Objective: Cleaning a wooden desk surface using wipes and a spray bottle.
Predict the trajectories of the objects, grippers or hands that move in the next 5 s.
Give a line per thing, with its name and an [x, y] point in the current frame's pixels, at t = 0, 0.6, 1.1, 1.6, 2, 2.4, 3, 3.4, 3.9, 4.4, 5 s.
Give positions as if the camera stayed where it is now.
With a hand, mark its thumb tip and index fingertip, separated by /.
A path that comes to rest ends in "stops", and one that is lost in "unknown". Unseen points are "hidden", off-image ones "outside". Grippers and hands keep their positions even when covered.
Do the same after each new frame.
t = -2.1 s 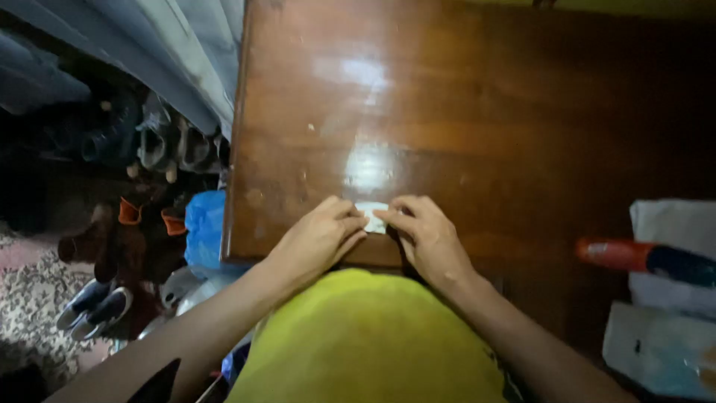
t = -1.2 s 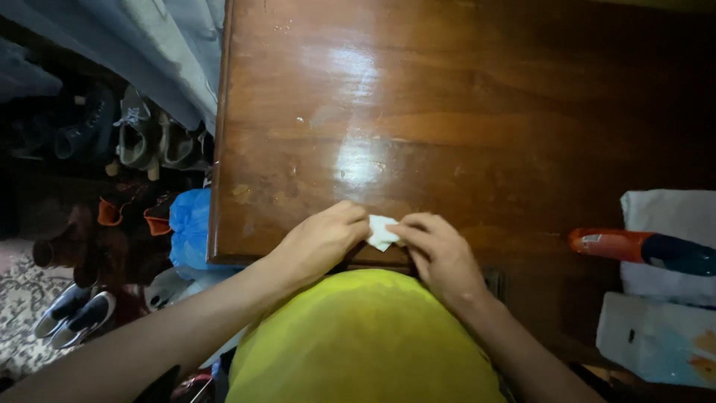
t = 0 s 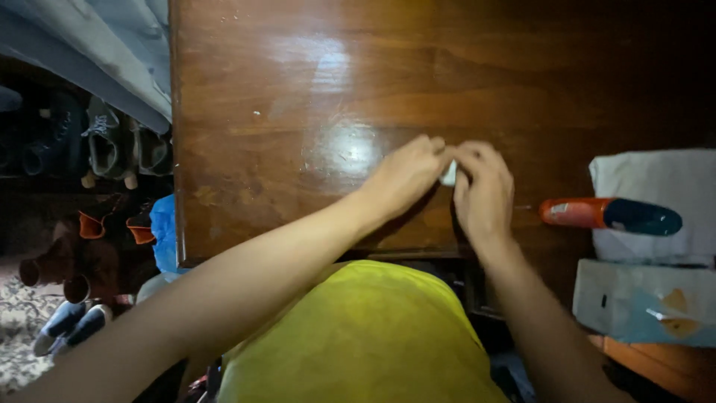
small crumpled white wipe: [449, 174] [330, 221] [296, 133] [292, 223] [300, 160] [265, 225] [246, 171] [221, 237] [221, 166] [218, 250] [244, 147]
left hand: [443, 170]/[452, 160] [315, 229]/[321, 219] [281, 133]/[284, 130] [272, 244]/[284, 223] [286, 159]/[293, 153] [250, 239]/[255, 227] [230, 168]/[236, 162] [207, 254]/[212, 236] [209, 163]/[210, 157] [211, 259]/[218, 242] [232, 150]/[226, 146]
right hand: [464, 172]/[453, 152] [341, 223]/[332, 207] [307, 133]/[300, 122] [321, 232]/[299, 220] [319, 161]/[303, 150] [293, 227]/[273, 215] [269, 171]/[252, 160] [247, 245]/[222, 236] [244, 162]/[230, 155] [239, 259]/[228, 257] [274, 141]/[255, 131]

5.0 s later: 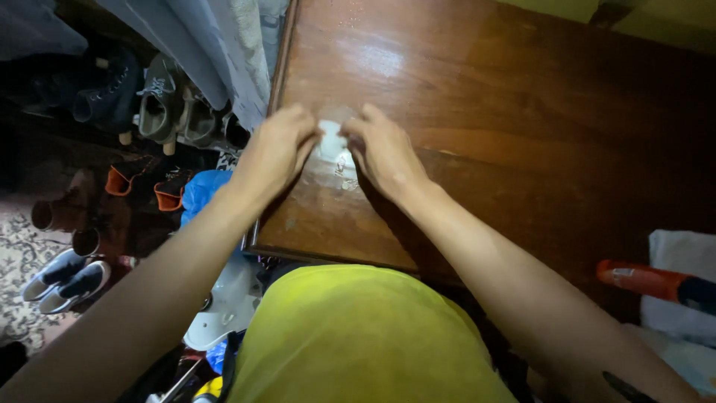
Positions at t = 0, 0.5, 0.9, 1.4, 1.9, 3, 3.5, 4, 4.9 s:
small crumpled white wipe: [329, 140] [283, 200] [325, 95] [372, 224] [402, 83] [419, 9] [443, 152] [528, 39] [558, 172]
left hand: [318, 140]/[313, 135] [273, 195]/[275, 189] [308, 81]/[311, 81] [357, 226]/[363, 218] [397, 75]/[392, 72] [409, 6]/outside [429, 155]/[439, 154] [522, 42]/[523, 37] [544, 166]/[542, 165]
right hand: [357, 142]/[343, 129] [314, 209]/[292, 203] [358, 102]/[339, 89] [396, 241]/[386, 223] [422, 91]/[414, 79] [436, 14]/outside [454, 171]/[453, 155] [547, 52]/[542, 36] [561, 190]/[572, 170]

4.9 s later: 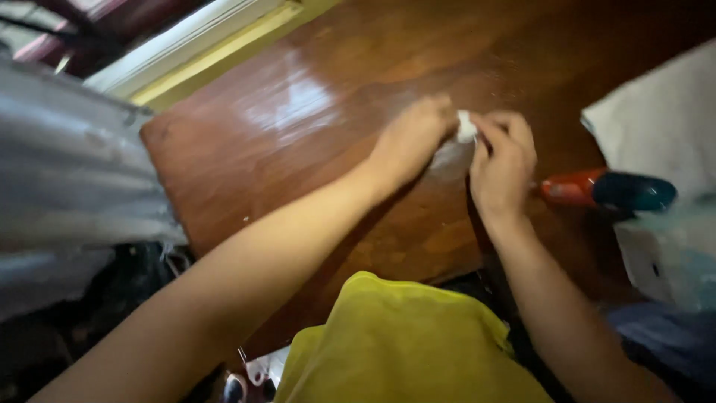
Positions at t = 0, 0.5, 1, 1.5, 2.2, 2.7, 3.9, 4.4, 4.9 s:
small crumpled white wipe: [465, 127] [461, 161] [449, 172] [499, 59] [429, 160] [470, 23] [424, 167] stops
left hand: [450, 130]/[451, 129] [442, 166]/[455, 156] [408, 206]/[416, 193] [402, 208]/[408, 199] [398, 206]/[403, 195] [391, 209]/[395, 200] [427, 182]/[418, 143] [421, 170]/[408, 162] [422, 173]/[408, 164]
right hand: [481, 140]/[473, 118] [478, 182]/[467, 162] [451, 181]/[452, 163] [502, 60]/[510, 52] [448, 170]/[436, 158] [491, 34]/[489, 22] outside outside outside

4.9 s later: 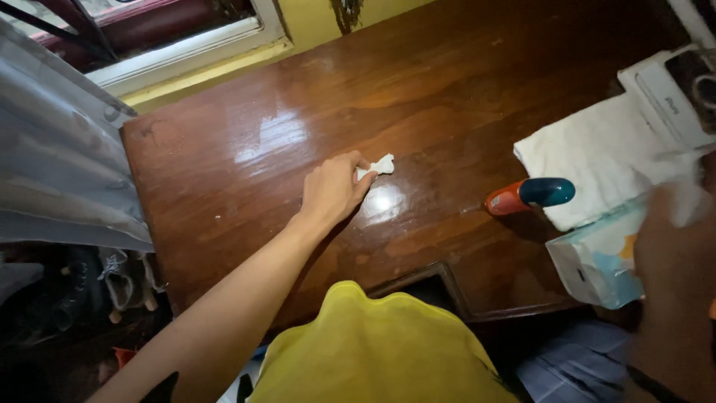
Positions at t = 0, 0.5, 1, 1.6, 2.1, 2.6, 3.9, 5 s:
large white tissue sheet: [679, 185] [668, 174] [537, 32] [325, 218] [349, 194] [341, 175] [266, 235] [235, 225]
left hand: [374, 176]/[363, 168] [374, 173]/[361, 166] [366, 167]/[359, 162] [244, 167]/[308, 163] [305, 198]/[295, 175] [340, 198]/[334, 156] [252, 248]/[255, 227] [222, 236]/[228, 218]
right hand: [677, 187]/[683, 185] [653, 217]/[699, 176] [558, 46]/outside [342, 179]/[329, 161] [371, 161]/[362, 128] [345, 196]/[339, 162] [291, 231]/[260, 221] [238, 211]/[245, 208]

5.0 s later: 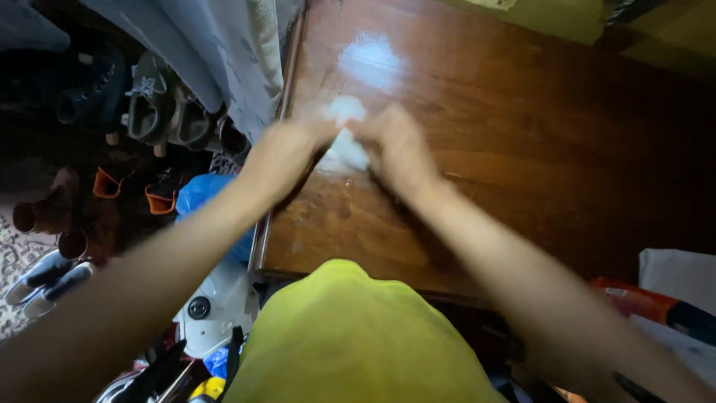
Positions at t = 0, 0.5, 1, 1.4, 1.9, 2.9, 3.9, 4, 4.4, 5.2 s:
large white tissue sheet: [343, 137] [304, 228] [349, 45] outside [423, 97] [430, 96] outside [343, 6] [372, 92] [267, 230]
left hand: [327, 138]/[341, 125] [270, 243]/[285, 218] [330, 31]/[328, 26] outside [412, 94]/[409, 88] [417, 96]/[411, 96] outside [331, 4]/[331, 6] [354, 96]/[361, 92] [253, 248]/[256, 231]
right hand: [354, 126]/[363, 128] [317, 237]/[292, 224] [359, 44]/[349, 31] outside [438, 116]/[428, 94] [451, 109]/[436, 91] outside [369, 18]/[343, 5] [391, 110]/[374, 89] [293, 242]/[270, 232]

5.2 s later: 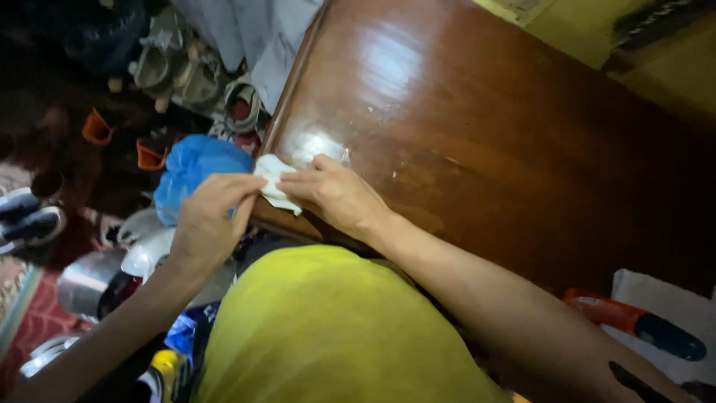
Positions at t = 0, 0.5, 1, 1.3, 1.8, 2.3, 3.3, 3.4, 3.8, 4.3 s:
large white tissue sheet: [276, 182] [259, 179] [319, 91] [315, 105] [293, 149] [304, 54] [281, 145] [286, 131] [318, 55] [321, 36]
left hand: [258, 198]/[264, 181] [265, 193]/[254, 166] [317, 89]/[316, 69] [313, 111]/[310, 91] [290, 156]/[288, 141] [302, 51]/[297, 42] [277, 156]/[274, 139] [280, 139]/[278, 122] [320, 55]/[314, 49] [322, 39]/[316, 33]
right hand: [301, 200]/[279, 185] [272, 203]/[258, 183] [323, 96]/[317, 76] [322, 115]/[319, 96] [305, 165]/[297, 145] [316, 60]/[309, 38] [292, 157]/[282, 143] [297, 141]/[287, 128] [332, 67]/[325, 46] [334, 45]/[323, 30]

